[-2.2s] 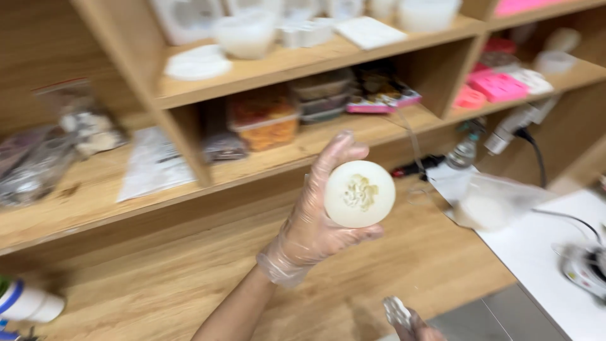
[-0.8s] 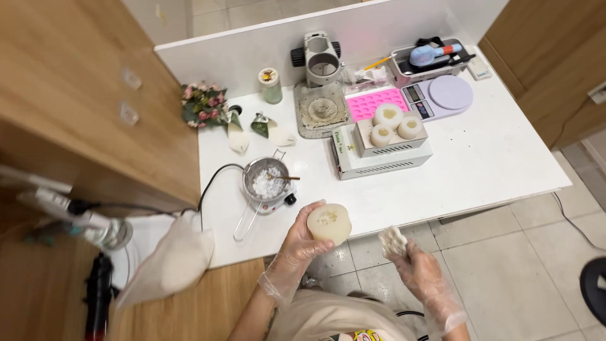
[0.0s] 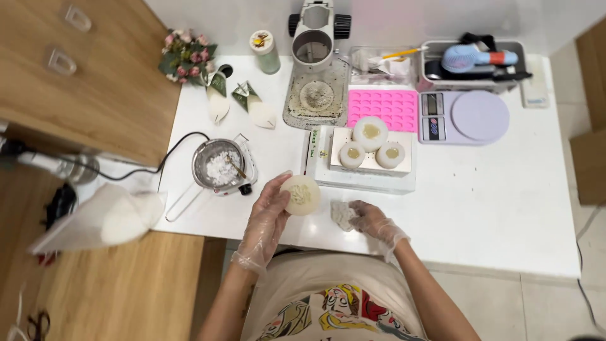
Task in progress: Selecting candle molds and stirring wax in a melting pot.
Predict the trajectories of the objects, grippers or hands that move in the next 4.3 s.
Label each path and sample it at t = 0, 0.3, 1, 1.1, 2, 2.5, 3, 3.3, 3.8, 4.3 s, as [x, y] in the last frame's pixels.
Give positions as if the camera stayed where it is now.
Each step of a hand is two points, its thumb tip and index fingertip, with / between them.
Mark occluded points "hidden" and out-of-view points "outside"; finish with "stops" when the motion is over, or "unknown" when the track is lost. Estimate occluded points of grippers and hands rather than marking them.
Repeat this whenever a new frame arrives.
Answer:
large cream round silicone mold: [300, 195] [317, 207] [321, 185] [318, 186] [319, 190] [331, 185] [338, 184] [332, 185] [315, 198] [300, 207]
flat white flower-pattern mold: [343, 215] [377, 221] hidden hidden [429, 204] stops
small white round mold: [390, 154] [390, 154] [399, 154] [398, 153] [436, 142] [481, 118] [477, 116] [485, 116] stops
left hand: [286, 191]/[289, 174] [308, 206]/[304, 188] [313, 186]/[309, 170] [309, 186]/[306, 169] [309, 187]/[308, 173] [320, 180]/[317, 165] [326, 180]/[322, 165] [321, 183]/[317, 166] [303, 200]/[299, 179] [289, 210]/[284, 189]
right hand: [351, 221]/[349, 206] [387, 223]/[379, 209] [390, 176]/[406, 141] [387, 175]/[403, 141] [423, 157]/[445, 132] [464, 126]/[488, 110] [461, 130]/[491, 105] [472, 136]/[511, 111] [376, 159]/[383, 105] [366, 153]/[378, 108]

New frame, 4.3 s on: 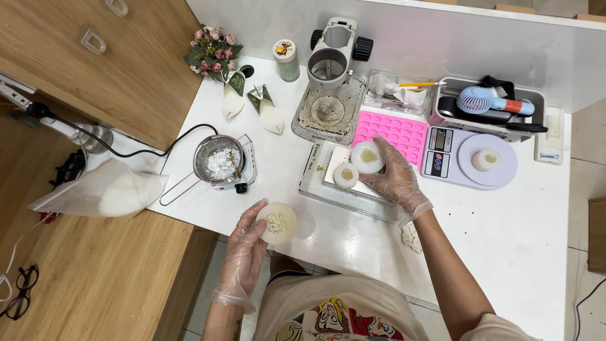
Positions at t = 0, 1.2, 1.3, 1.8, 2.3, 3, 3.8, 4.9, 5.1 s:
large cream round silicone mold: [276, 224] [306, 213] [309, 212] [330, 210] [337, 202] [343, 196] [295, 201] [270, 225] [276, 222]
medium white round mold: [367, 156] [417, 163] [436, 166] [516, 183] [532, 169] [518, 164] [516, 174] stops
small white round mold: [346, 175] [346, 175] [346, 175] [346, 175] [346, 175] [346, 175] [346, 175] [373, 171] [415, 166]
left hand: [264, 225]/[264, 203] [296, 209]/[299, 190] [300, 207]/[303, 190] [322, 202]/[325, 186] [328, 195]/[330, 179] [335, 189]/[336, 173] [282, 199]/[281, 177] [257, 227]/[257, 205] [263, 222]/[264, 202]
right hand: [356, 179]/[375, 137] [399, 183]/[430, 144] [415, 185]/[450, 148] [488, 197]/[535, 173] [504, 177]/[550, 163] [493, 172]/[544, 159] [350, 201]/[371, 154] [361, 187]/[380, 153] [398, 181]/[422, 150]

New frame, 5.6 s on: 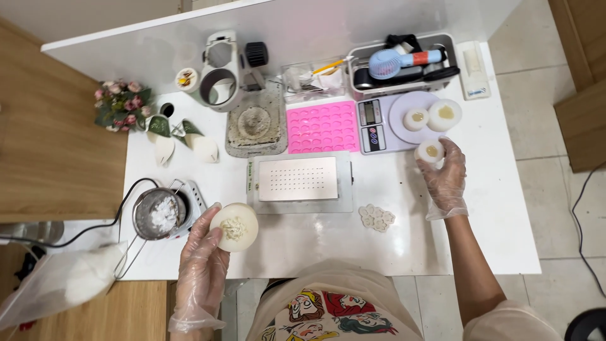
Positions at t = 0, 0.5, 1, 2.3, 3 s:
large cream round silicone mold: [235, 227] [277, 184] [285, 173] [257, 174] [257, 174]
small white round mold: [430, 152] [448, 163] [426, 151] stops
left hand: [218, 232]/[217, 210] [266, 183]/[266, 166] [277, 173]/[272, 160] [73, 281]/[72, 273] [82, 268]/[86, 259]
right hand: [416, 162]/[442, 141] [434, 170]/[460, 154] [437, 179]/[469, 157] [199, 226]/[200, 226] [213, 220]/[203, 229]

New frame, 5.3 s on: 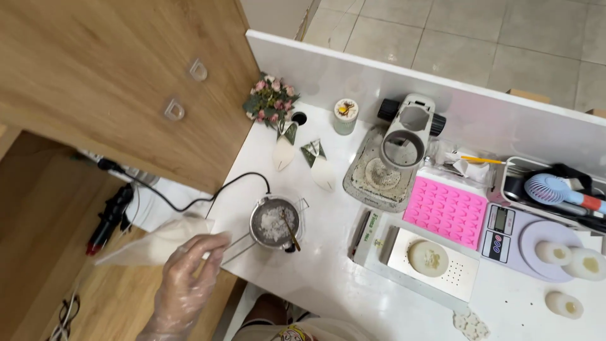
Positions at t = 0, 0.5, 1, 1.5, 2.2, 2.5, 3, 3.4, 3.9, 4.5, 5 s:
left hand: [220, 253]/[224, 240] outside/[189, 337] outside/[195, 323] [248, 333]/[216, 299] [249, 326]/[222, 299] [289, 287]/[286, 274] [289, 271]/[288, 269] [287, 269]/[284, 272] [269, 221]/[266, 219] [198, 294]/[187, 287] [241, 318]/[203, 296]

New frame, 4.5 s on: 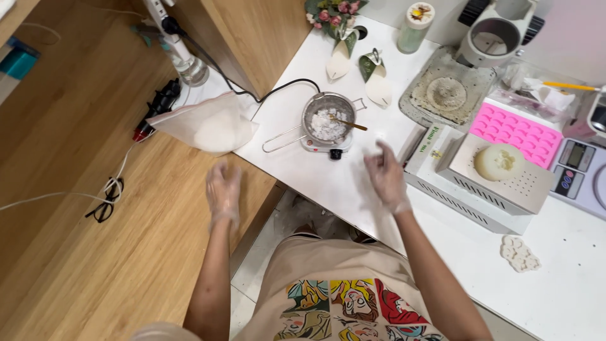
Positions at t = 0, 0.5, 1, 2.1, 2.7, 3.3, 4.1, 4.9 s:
thin gold stirring spoon: [348, 123] [339, 110] [335, 113] [335, 116] [326, 111] [331, 115] [348, 109] [340, 118]
left hand: [239, 166]/[228, 161] [270, 216]/[235, 192] [271, 219]/[236, 191] stops
right hand: [365, 158]/[379, 144] [348, 108]/[349, 104] [352, 110]/[346, 108] [343, 106]/[340, 108] [337, 110]/[333, 109] [342, 116]/[341, 114] [362, 102]/[359, 104] [354, 113]/[351, 112]

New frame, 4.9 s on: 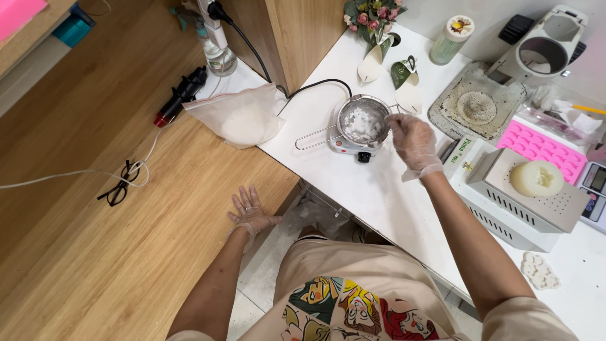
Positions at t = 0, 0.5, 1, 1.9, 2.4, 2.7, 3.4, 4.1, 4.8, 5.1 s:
thin gold stirring spoon: [379, 125] [366, 123] [365, 118] [366, 129] [355, 112] [358, 110] [363, 109] [379, 118] [381, 115] [377, 132]
right hand: [392, 121]/[388, 120] [378, 125]/[374, 124] [375, 124]/[371, 123] [377, 128]/[374, 127] [365, 107]/[363, 109] [364, 105]/[362, 108] [372, 110]/[368, 107] [386, 118]/[383, 119] [387, 110]/[382, 110] [382, 127]/[381, 126]

